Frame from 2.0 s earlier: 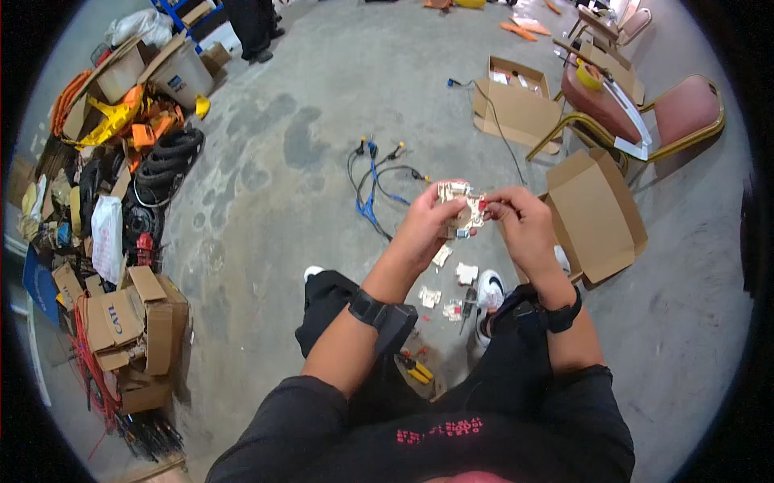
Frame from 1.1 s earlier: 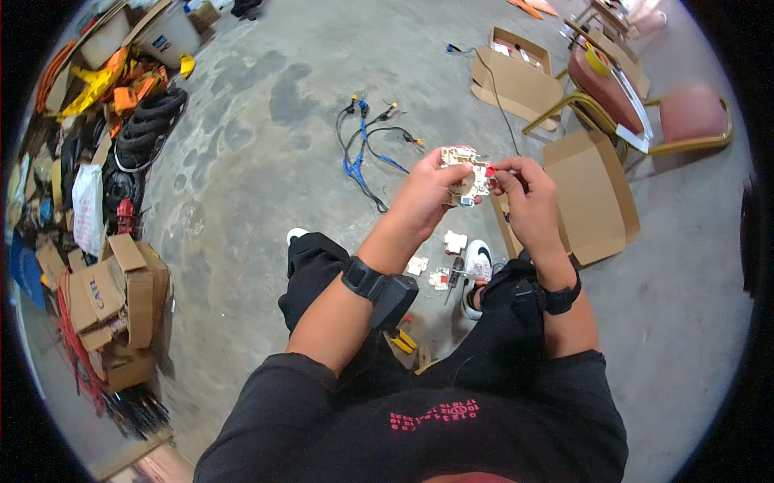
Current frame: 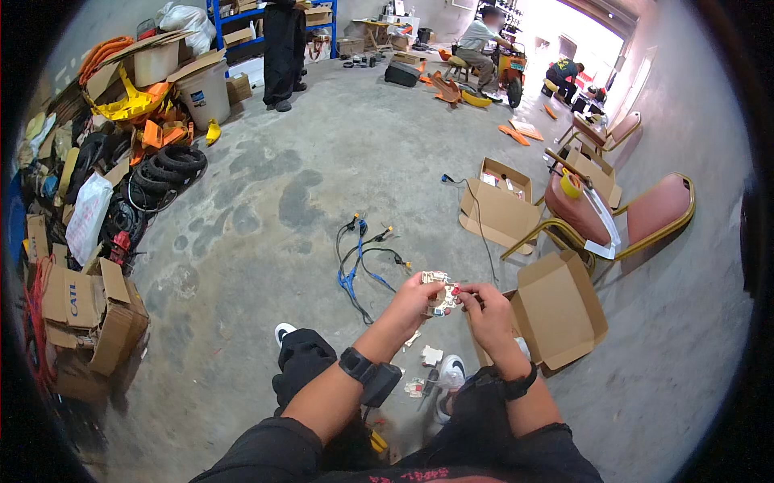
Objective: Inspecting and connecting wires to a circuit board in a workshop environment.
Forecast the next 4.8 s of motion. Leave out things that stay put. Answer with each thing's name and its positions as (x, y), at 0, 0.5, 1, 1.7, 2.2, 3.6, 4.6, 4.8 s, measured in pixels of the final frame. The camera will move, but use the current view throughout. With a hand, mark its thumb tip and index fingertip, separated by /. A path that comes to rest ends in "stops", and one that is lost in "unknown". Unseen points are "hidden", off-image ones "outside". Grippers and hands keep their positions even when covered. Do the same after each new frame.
white open circuit breaker housing: (440, 293) (444, 293) (444, 295) (427, 294) (432, 298) (435, 297) (429, 283) (424, 280)
small red plastic lever: (456, 291) (458, 291) (460, 292) (448, 290) (454, 295) (456, 294) (506, 271) (511, 269)
left hand: (440, 282)/(442, 277) (444, 282)/(446, 279) (444, 283)/(446, 280) (429, 283)/(432, 278) (435, 287)/(438, 283) (439, 290)/(441, 282) (432, 273)/(443, 271) (425, 268)/(438, 264)
right hand: (466, 296)/(464, 290) (466, 295)/(465, 291) (468, 295)/(469, 290) (456, 299)/(458, 293) (461, 301)/(463, 294) (463, 299)/(462, 294) (507, 275)/(502, 263) (519, 269)/(510, 271)

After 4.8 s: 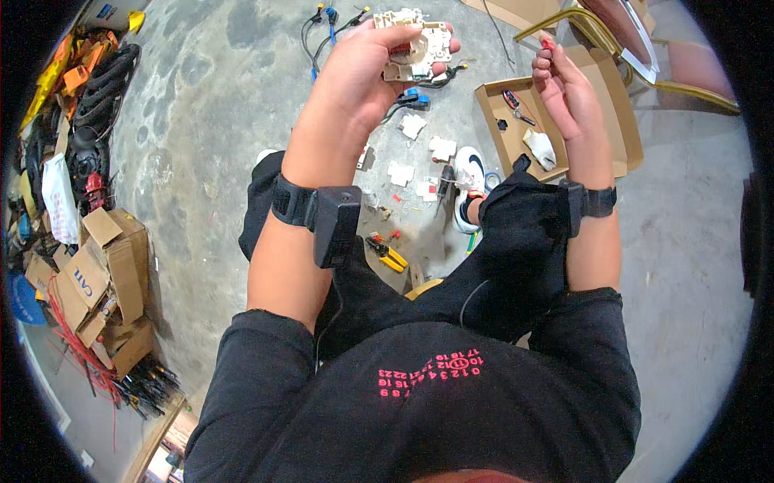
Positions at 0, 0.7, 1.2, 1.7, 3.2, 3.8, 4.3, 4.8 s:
white open circuit breaker housing: (415, 47) (387, 46) (380, 66) (398, 72) (417, 70) (431, 64) (447, 71) (443, 76)
small red plastic lever: (547, 45) hidden hidden hidden hidden hidden (512, 85) (502, 91)
left hand: (413, 27)/(435, 23) (384, 28)/(405, 22) (383, 50)/(385, 46) (401, 57)/(402, 51) (415, 49)/(429, 42) (435, 45)/(440, 40) (456, 61)/(455, 49) (455, 68)/(453, 55)
right hand: (558, 48)/(546, 46) (459, 121)/(466, 126) (440, 146)/(443, 143) (446, 141)/(445, 144) (482, 55)/(474, 61) (488, 56)/(473, 48) (488, 74)/(493, 48) (481, 82)/(489, 58)

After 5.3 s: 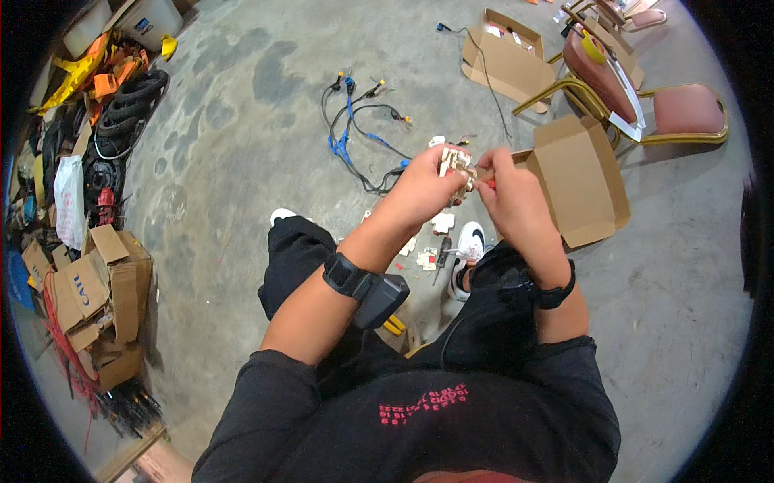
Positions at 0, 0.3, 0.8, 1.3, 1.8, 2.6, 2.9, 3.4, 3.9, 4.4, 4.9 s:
small red plastic lever: (491, 184) hidden hidden hidden hidden hidden (517, 157) (513, 151) (496, 156) (484, 162) (483, 163)
left hand: (467, 175)/(467, 160) (470, 188)/(473, 177) (470, 185)/(470, 174) (467, 180)/(466, 171) (465, 166)/(467, 158) (455, 150)/(460, 135) (456, 148)/(466, 133) (460, 148)/(465, 131) (462, 152)/(468, 139) stops
right hand: (481, 181)/(486, 164) (485, 188)/(489, 175) (477, 187)/(488, 175) (480, 187)/(488, 180) (488, 175)/(492, 167) (514, 154)/(508, 142) (524, 156)/(506, 145) (517, 152)/(509, 139) (498, 165)/(501, 143) (489, 169)/(488, 154) (486, 170)/(489, 158)

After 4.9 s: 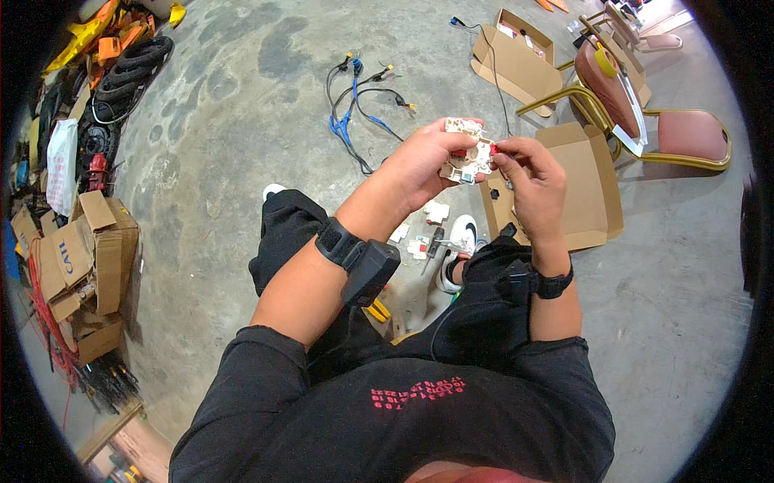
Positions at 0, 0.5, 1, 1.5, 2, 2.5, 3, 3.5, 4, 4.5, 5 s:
white open circuit breaker housing: (467, 151) (468, 149) (467, 149) (465, 150) (466, 149) (466, 148) (465, 149) (463, 151) (465, 153) (461, 146) (445, 130)
left hand: (473, 136)/(477, 124) (473, 136)/(479, 123) (471, 135)/(478, 121) (470, 137)/(475, 124) (470, 137)/(477, 123) (471, 137)/(480, 124) (470, 136)/(477, 124) (470, 139)/(476, 125) (471, 138)/(476, 126) (486, 141)/(476, 138) (469, 129)/(453, 117)
right hand: (496, 157)/(500, 146) (499, 157)/(502, 148) (500, 154)/(504, 147) (497, 157)/(499, 142) (499, 156)/(502, 144) (498, 156)/(502, 144) (498, 156)/(501, 145) (495, 159)/(498, 148) (502, 155)/(504, 145) (492, 156)/(496, 147) (439, 382)/(421, 381)

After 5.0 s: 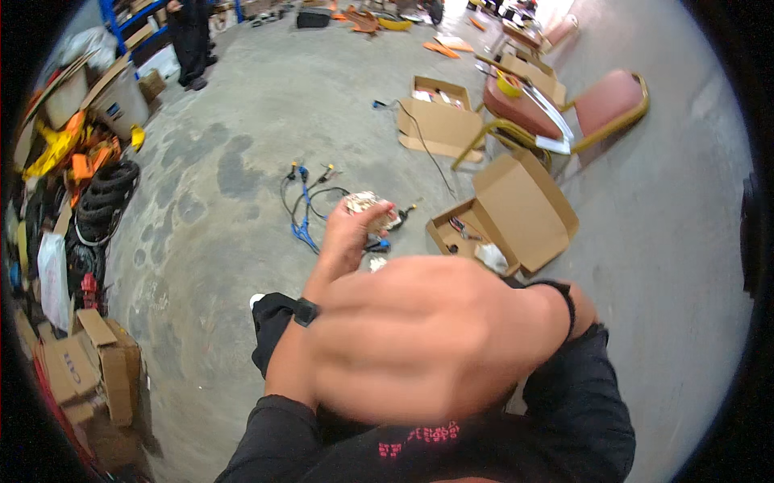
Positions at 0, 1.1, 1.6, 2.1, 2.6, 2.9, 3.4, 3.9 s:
white open circuit breaker housing: (369, 211) (351, 216) (374, 206) (383, 212) (384, 213) (386, 208) (381, 211) (378, 215)
small red plastic lever: hidden (369, 209) (391, 196) (403, 205) (404, 203) (408, 200) (400, 200) (398, 204)
left hand: (386, 203)/(373, 198) (363, 201)/(354, 202) (354, 179)/(375, 187) (362, 183)/(387, 191) (360, 182)/(388, 190) (387, 198)/(390, 187) (381, 201)/(383, 187) (365, 191)/(381, 186)
right hand: (377, 371)/(351, 362) (382, 207)/(378, 198) (398, 198)/(399, 193) (412, 208)/(411, 203) (413, 205)/(412, 200) (417, 201)/(416, 197) (410, 208)/(410, 200) (407, 209)/(408, 200)

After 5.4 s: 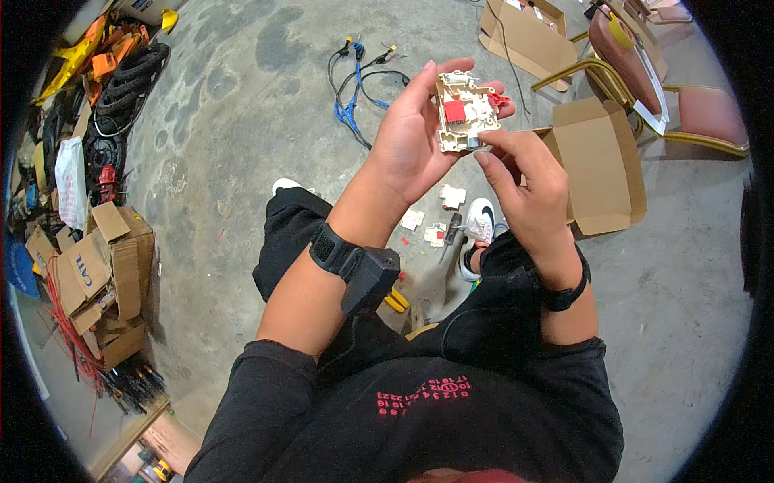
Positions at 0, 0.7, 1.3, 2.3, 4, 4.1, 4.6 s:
white open circuit breaker housing: (467, 112) (467, 114) (468, 115) (469, 113) (491, 167) (490, 167) (491, 158)
small red plastic lever: (497, 100) (499, 104) (500, 106) (503, 104) (522, 179) (521, 180) (521, 172)
right hand: (483, 160)/(487, 140) (480, 159)/(483, 142) (480, 160)/(485, 145) (481, 161)/(486, 140) (524, 150)/(525, 126) (523, 150)/(524, 127) (520, 142)/(521, 126)

